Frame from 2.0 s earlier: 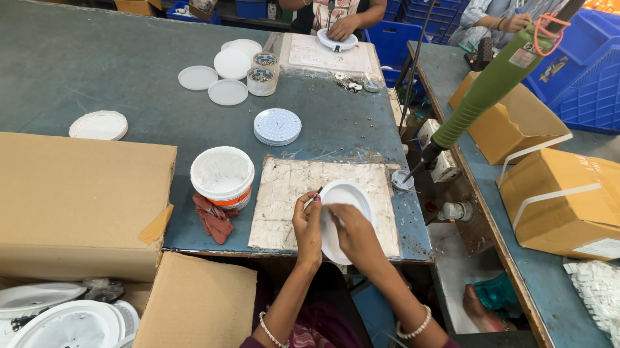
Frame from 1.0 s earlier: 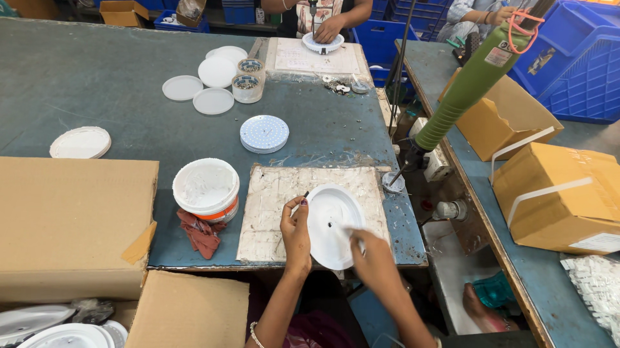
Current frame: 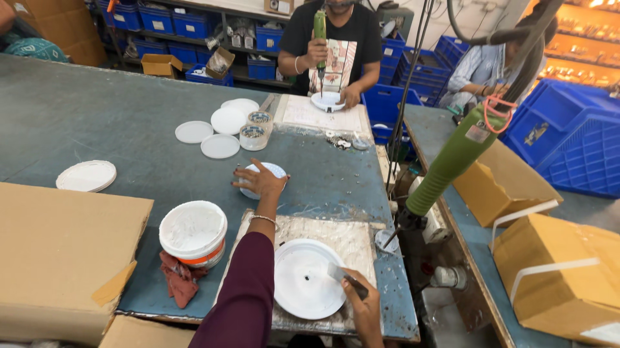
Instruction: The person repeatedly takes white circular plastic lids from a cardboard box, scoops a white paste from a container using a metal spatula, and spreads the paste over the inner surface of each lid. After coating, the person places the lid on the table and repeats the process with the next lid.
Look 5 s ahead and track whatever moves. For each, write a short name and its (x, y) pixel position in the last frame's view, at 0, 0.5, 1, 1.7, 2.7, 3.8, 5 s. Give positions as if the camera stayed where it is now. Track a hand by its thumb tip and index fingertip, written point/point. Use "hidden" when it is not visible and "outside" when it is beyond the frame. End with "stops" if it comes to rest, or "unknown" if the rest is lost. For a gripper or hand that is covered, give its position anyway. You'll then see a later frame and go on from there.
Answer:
round LED plate with metal back: (263, 179) (297, 169) (118, 276) (126, 279) (117, 277) (228, 278) (258, 306)
metal spatula: (345, 278) (347, 272) (226, 209) (192, 222) (185, 211) (256, 288) (292, 288)
left hand: (289, 177)/(252, 160) (308, 177)/(271, 153) (79, 291)/(108, 267) (84, 293)/(110, 277) (55, 304)/(103, 261) (189, 289)/(230, 262) (239, 332)/(262, 269)
right hand: (344, 280)/(340, 272) (344, 273)/(341, 264) (227, 213)/(231, 205) (190, 227)/(190, 216) (186, 212)/(181, 206) (258, 296)/(256, 278) (283, 290)/(286, 286)

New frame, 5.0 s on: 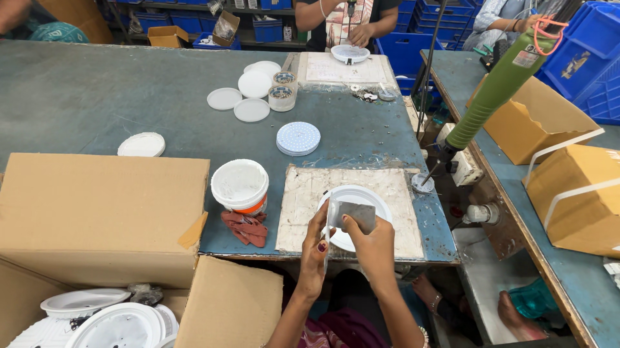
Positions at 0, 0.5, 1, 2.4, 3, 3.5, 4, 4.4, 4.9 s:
metal spatula: (353, 217) (358, 233) (350, 230) (355, 236) (350, 240) (366, 241) (361, 242) (380, 210) (346, 231)
left hand: (323, 243)/(327, 202) (322, 237)/(329, 205) (319, 225)/(333, 208) (303, 216)/(339, 211) (300, 214)/(331, 207) (301, 216)/(331, 208) (325, 228)/(324, 202) (324, 232)/(325, 205) (314, 241)/(334, 223)
right hand: (346, 218)/(347, 216) (348, 235)/(349, 228) (340, 233)/(339, 216) (366, 244)/(354, 228) (355, 248)/(344, 233) (364, 249)/(359, 235) (353, 247)/(356, 241) (367, 220)/(369, 217) (346, 235)/(347, 220)

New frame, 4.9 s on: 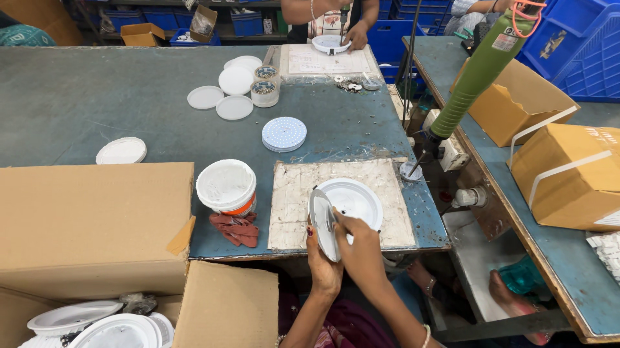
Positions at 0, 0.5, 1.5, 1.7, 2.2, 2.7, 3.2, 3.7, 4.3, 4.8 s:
round LED plate with metal back: (325, 225) (327, 227) (330, 225) (333, 226) (323, 220) (317, 226) (309, 222) (302, 192) (346, 206) (347, 201)
metal spatula: (336, 222) (347, 204) (345, 257) (366, 239) (353, 245) (354, 266) (337, 257) (396, 202) (402, 195) (403, 193)
left hand: (306, 235)/(325, 215) (311, 234)/(328, 215) (300, 213)/(336, 206) (299, 211)/(336, 203) (289, 209)/(327, 200) (282, 209)/(321, 198) (272, 212)/(311, 195) (292, 189)/(301, 170) (359, 226)/(356, 199) (328, 219)/(315, 207)
right hand: (336, 226)/(337, 211) (343, 208)/(344, 215) (348, 254)/(334, 238) (367, 246)/(353, 229) (351, 250)/(339, 236) (358, 265)/(341, 254) (354, 267)/(329, 245) (396, 207)/(393, 197) (405, 198)/(401, 197) (406, 196)/(402, 195)

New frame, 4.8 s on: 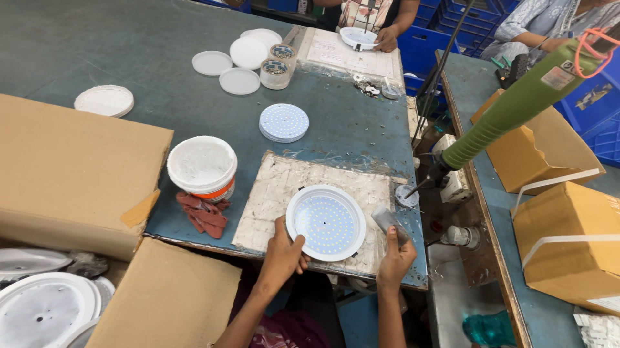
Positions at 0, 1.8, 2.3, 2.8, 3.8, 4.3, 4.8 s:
white round plastic lid: (325, 223) hidden hidden hidden (346, 93) stops
round LED plate with metal back: (325, 223) hidden hidden hidden (346, 93) stops
white round plastic lid: hidden outside outside outside (328, 223) stops
white paste tub with orange label: (202, 169) (202, 169) (202, 169) (202, 169) (202, 169) (210, 163) (235, 158)
left hand: (301, 235)/(291, 217) outside outside outside (284, 221)/(296, 210) (238, 188)/(182, 164) (250, 186)/(209, 144)

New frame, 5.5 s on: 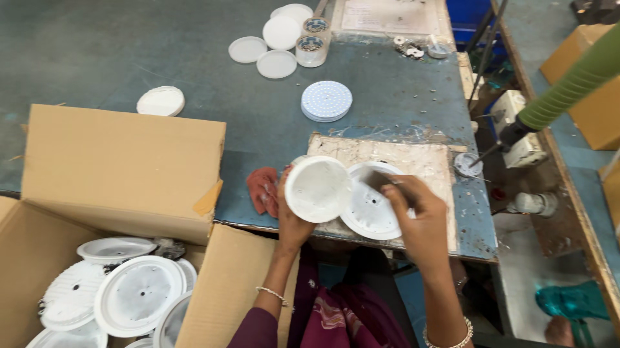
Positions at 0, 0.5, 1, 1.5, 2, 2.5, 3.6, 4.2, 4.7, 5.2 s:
metal spatula: (384, 184) (310, 195) (315, 193) (327, 159) (317, 141) (342, 132) (381, 205) (388, 170) (355, 184) (388, 221)
white paste tub with orange label: (318, 189) (321, 189) (321, 188) (311, 174) (290, 153) (284, 157) stops
left hand: (327, 205)/(287, 171) (325, 203)/(292, 175) (328, 203)/(292, 175) (329, 195)/(284, 165) (312, 174)/(267, 151) (325, 203)/(324, 200) (336, 177)/(336, 191) stops
right hand: (389, 193)/(388, 184) (321, 194)/(310, 188) (321, 193)/(313, 189) (327, 163)/(319, 153) (322, 144)/(313, 135) (351, 138)/(342, 127) (387, 215)/(381, 201) (385, 168)/(394, 179) (354, 191)/(353, 185) (396, 227)/(373, 225)

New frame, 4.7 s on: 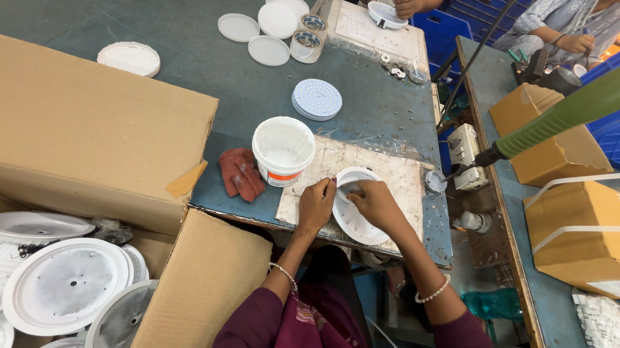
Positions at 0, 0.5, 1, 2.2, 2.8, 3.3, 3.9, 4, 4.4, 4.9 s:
metal spatula: (351, 189) (381, 229) (377, 213) (380, 202) (383, 192) (351, 199) (356, 209) (364, 225) (369, 188) (389, 210)
right hand: (349, 197)/(348, 190) (386, 236)/(366, 232) (383, 218)/(377, 209) (387, 208)/(374, 198) (380, 198)/(384, 197) (357, 202)/(352, 191) (363, 215)/(343, 203) (370, 229)/(349, 218) (367, 196)/(359, 188) (383, 215)/(374, 207)

